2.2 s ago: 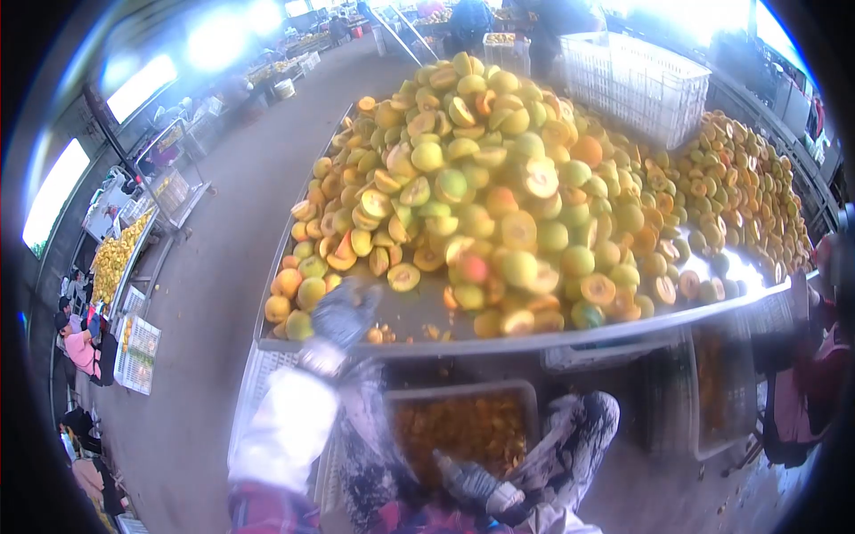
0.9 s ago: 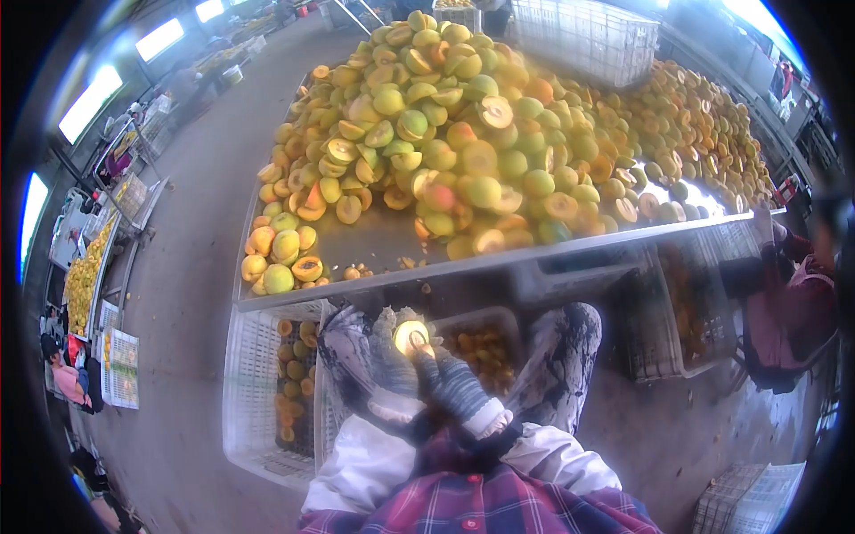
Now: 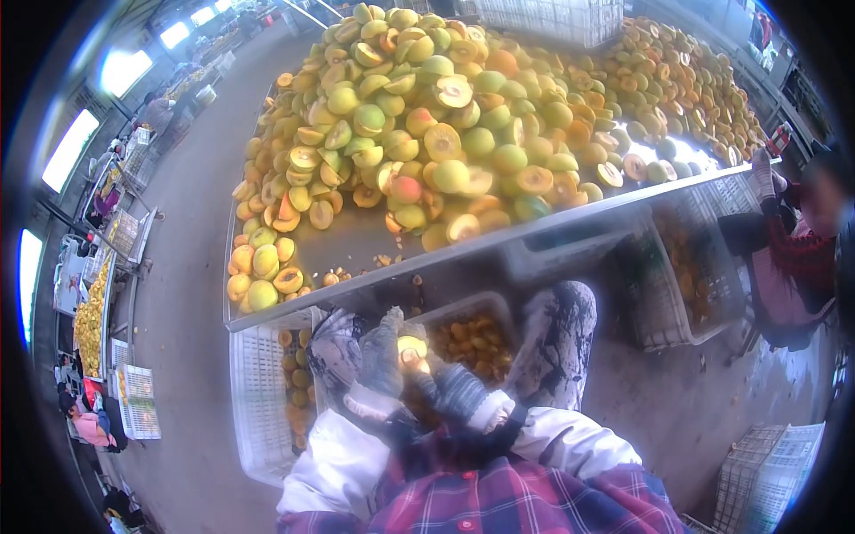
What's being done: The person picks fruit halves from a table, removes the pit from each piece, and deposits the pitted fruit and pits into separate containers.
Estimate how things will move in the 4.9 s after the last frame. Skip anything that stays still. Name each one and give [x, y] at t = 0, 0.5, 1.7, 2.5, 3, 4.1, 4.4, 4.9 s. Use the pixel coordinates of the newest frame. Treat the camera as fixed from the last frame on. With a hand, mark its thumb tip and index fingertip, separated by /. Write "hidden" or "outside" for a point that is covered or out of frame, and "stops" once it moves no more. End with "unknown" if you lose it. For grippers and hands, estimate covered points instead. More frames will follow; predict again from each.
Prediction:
pitting knife: [418, 363] [421, 357] [423, 363] [426, 369] [422, 394] [450, 288] [426, 302] [421, 349]
orange peach half: hidden hidden hidden hidden hidden [388, 292] [390, 330] [405, 340]
left hand: [391, 316]/[413, 328] [394, 334]/[401, 327] [391, 316]/[411, 329] [389, 304]/[417, 314] [256, 373]/[240, 371] [384, 292]/[375, 265] [377, 323]/[392, 305] [378, 321]/[404, 316]
right hand: [415, 372]/[414, 369] [420, 363]/[422, 363] [422, 373]/[414, 376] [440, 363]/[420, 370] [427, 402]/[415, 397] [429, 304]/[428, 289] [402, 316]/[400, 305] [422, 366]/[423, 347]

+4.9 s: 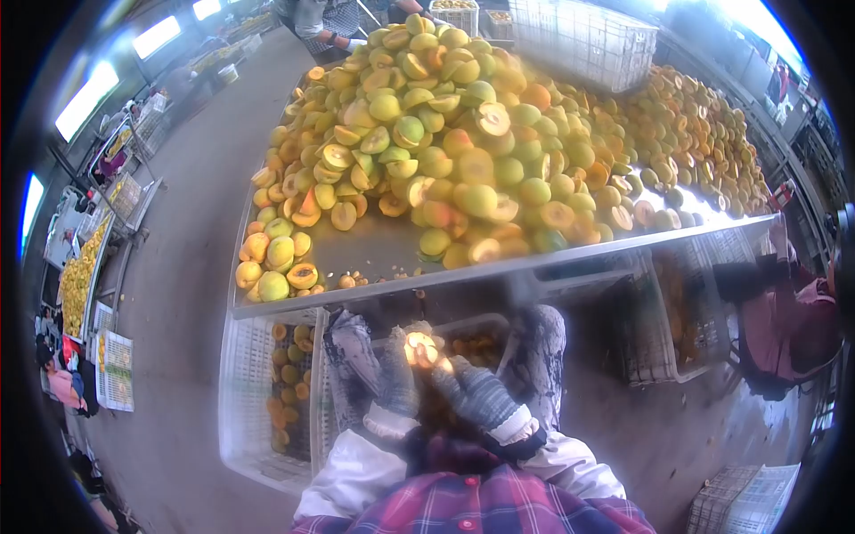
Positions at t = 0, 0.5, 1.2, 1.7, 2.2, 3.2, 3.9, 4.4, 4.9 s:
pitting knife: [438, 360] [444, 364] [432, 380] [456, 382] [436, 391] [443, 320] [460, 335] [439, 353] [439, 363]
orange peach half: [421, 350] [423, 357] [422, 369] [451, 376] [325, 358] hidden hidden hidden hidden
red-blushed peach half: [306, 212] [306, 212] [306, 212] [306, 212] [306, 212] [374, 272] [415, 342] [429, 345] [431, 357]
left hand: [398, 329]/[423, 327] [419, 343]/[430, 339] [402, 341]/[424, 350] [449, 341]/[451, 354] [321, 345]/[315, 334] [370, 287]/[368, 257] [422, 332]/[397, 310] [424, 323]/[417, 314] [420, 342]/[422, 337]
right hand: [439, 377]/[439, 358] [443, 368]/[441, 363] [427, 389]/[421, 382] [462, 396]/[450, 403] [440, 414]/[433, 400] [437, 333]/[429, 321] [457, 347]/[455, 320] [432, 393]/[435, 343] [433, 405]/[441, 357]

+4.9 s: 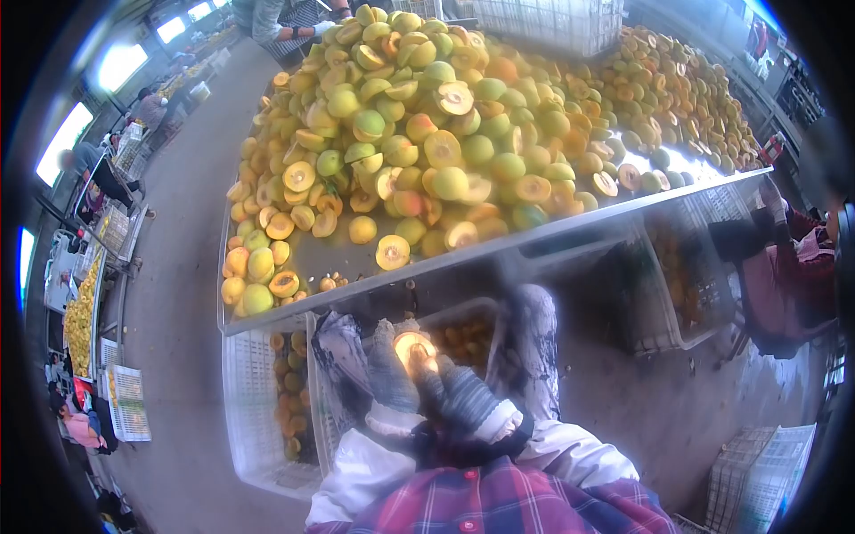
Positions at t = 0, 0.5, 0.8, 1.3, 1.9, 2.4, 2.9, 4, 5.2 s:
pitting knife: [423, 358] [426, 375] [434, 359] [439, 370] [430, 368] [437, 374] hidden [423, 396] [413, 414]
red-blushed peach half: [414, 352] [412, 348] [423, 350] [421, 358] [437, 347] [435, 361] [426, 363] [271, 374] hidden
yellow peach half: [393, 252] [393, 252] [393, 252] [393, 252] [393, 252] [393, 252] [393, 252] [393, 252] [377, 355]
left hand: [399, 339]/[403, 333] [382, 320]/[419, 320] [416, 337]/[419, 323] [394, 338]/[406, 332] [438, 326]/[431, 326] [431, 334]/[436, 337] [423, 346]/[432, 346] [237, 371]/[241, 364] [346, 334]/[365, 327]
right hand: [421, 402]/[426, 351] [424, 395]/[425, 363] [429, 384]/[432, 354] [436, 386]/[432, 357] [425, 407]/[421, 362] [433, 422]/[428, 376] [426, 408]/[410, 388] [427, 404]/[422, 411] [419, 430]/[406, 421]

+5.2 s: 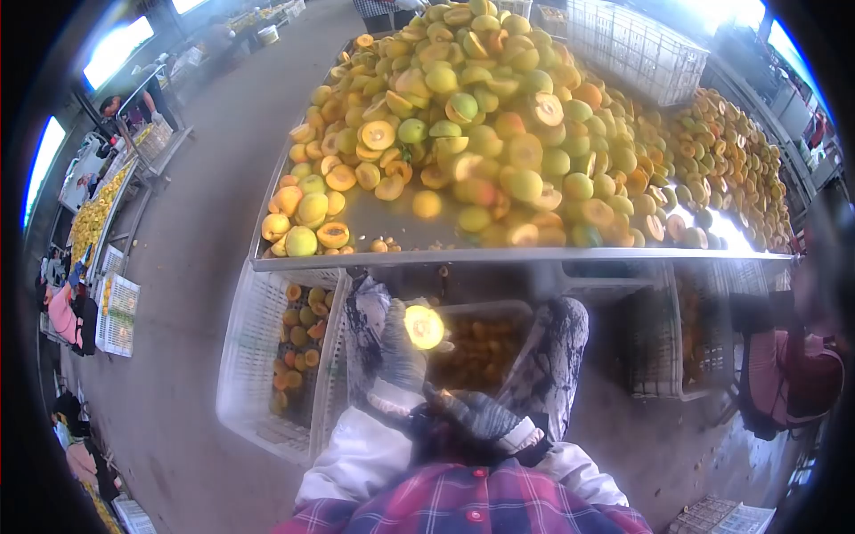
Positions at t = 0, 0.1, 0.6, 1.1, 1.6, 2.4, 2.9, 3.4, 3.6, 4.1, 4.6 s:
pitting knife: [440, 394] [453, 380] [448, 358] [459, 365] [458, 376] [458, 392] [450, 361] [463, 349] [470, 323] [442, 324] [452, 346]
yellow peach half: [422, 327] [420, 331] [438, 344] [444, 350] [490, 320] hidden hidden hidden hidden hidden hidden
yellow peach half: [389, 188] [389, 188] [389, 188] [389, 188] [389, 188] [389, 188] [396, 174] [407, 194] [400, 258] [428, 316] [441, 340]
left hand: [399, 298]/[417, 297] [394, 302]/[422, 304] [414, 324]/[420, 319] [418, 322]/[419, 317] [493, 296]/[485, 291] [301, 339]/[294, 333] [399, 180]/[380, 170] [416, 182]/[407, 182] [395, 238]/[413, 237] [414, 294]/[408, 291] [431, 306]/[446, 311]
right hand: [443, 411]/[429, 399] [453, 389]/[443, 380] [448, 370]/[445, 356] [459, 389]/[455, 357] [511, 352]/[498, 380] [457, 393]/[441, 387] [450, 358]/[441, 369] [463, 356]/[447, 358] [471, 327]/[454, 324] [442, 348]/[436, 309] [449, 363]/[446, 358]

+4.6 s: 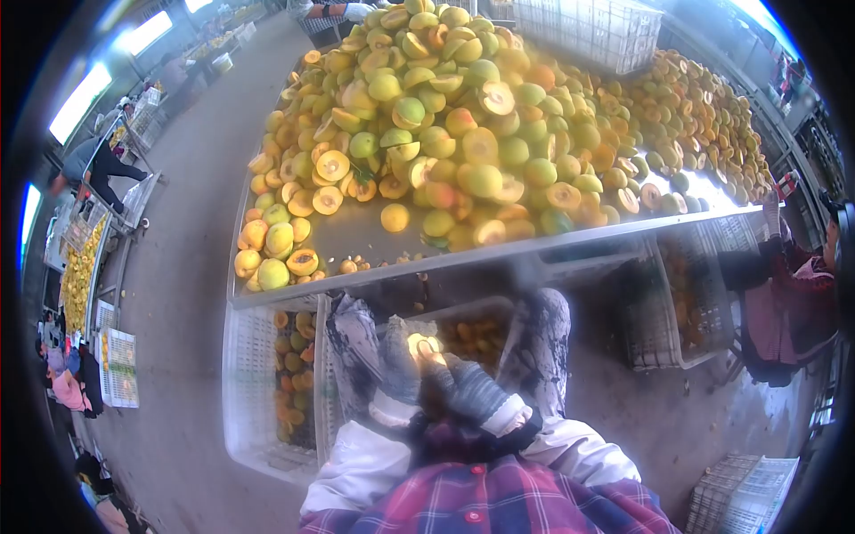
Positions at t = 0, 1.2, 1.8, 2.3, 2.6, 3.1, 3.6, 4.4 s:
pitting knife: [433, 356] [422, 374] [423, 392] [435, 370] [433, 344] [436, 325] [446, 354] [446, 358]
golden peach half: [394, 218] [394, 218] [394, 218] [390, 225] [374, 305] [421, 344] [404, 338] [441, 348]
left hand: [407, 319]/[423, 321] [408, 322]/[402, 307] [327, 278]/[305, 265] [384, 203]/[391, 213] [348, 266]/[381, 274] [431, 336]/[431, 315] [410, 318]/[409, 309] [432, 334]/[424, 325]
right hand: [431, 374]/[429, 368] [439, 378]/[410, 381] [432, 402]/[416, 388] [439, 381]/[429, 374] [437, 352]/[426, 348] [418, 340]/[416, 326] [438, 372]/[433, 354] [444, 391]/[430, 357]

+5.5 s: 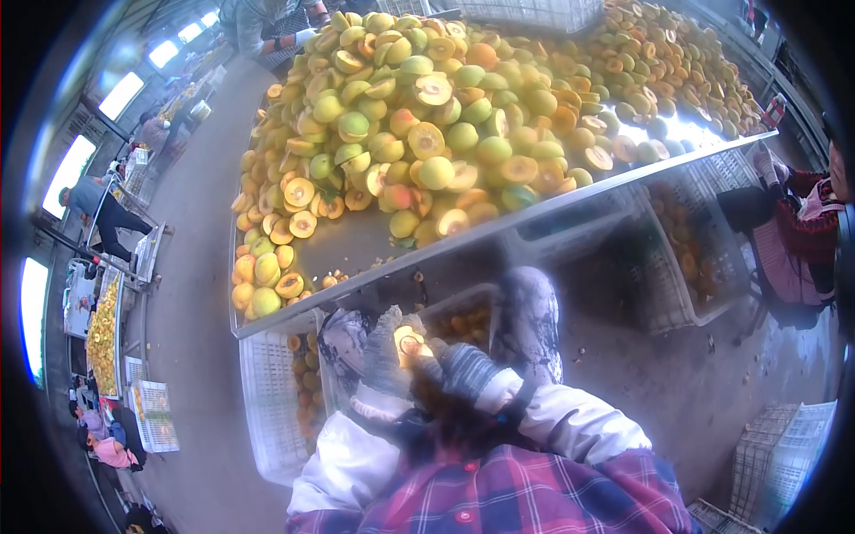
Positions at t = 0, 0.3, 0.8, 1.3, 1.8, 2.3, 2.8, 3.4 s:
pitting knife: [418, 350] [423, 352] [419, 368] [420, 395] [426, 372] [396, 335] [388, 340] [404, 348]
yellow peach half: [302, 224] [302, 224] [302, 224] [302, 224] [304, 220] [314, 293] [367, 340] [383, 337]
left hand: [408, 326]/[410, 315] [394, 309]/[409, 307] [397, 308]/[427, 327] [282, 379]/[276, 377] [311, 221]/[290, 218] [307, 281]/[331, 279] [358, 320]/[364, 312] [368, 331]/[376, 317]
right hand: [416, 365]/[420, 359] [414, 376]/[417, 356] [431, 356]/[409, 363] [417, 400]/[411, 397] [420, 373]/[417, 377] [395, 344]/[383, 337] [400, 366]/[386, 342] [409, 367]/[401, 347]

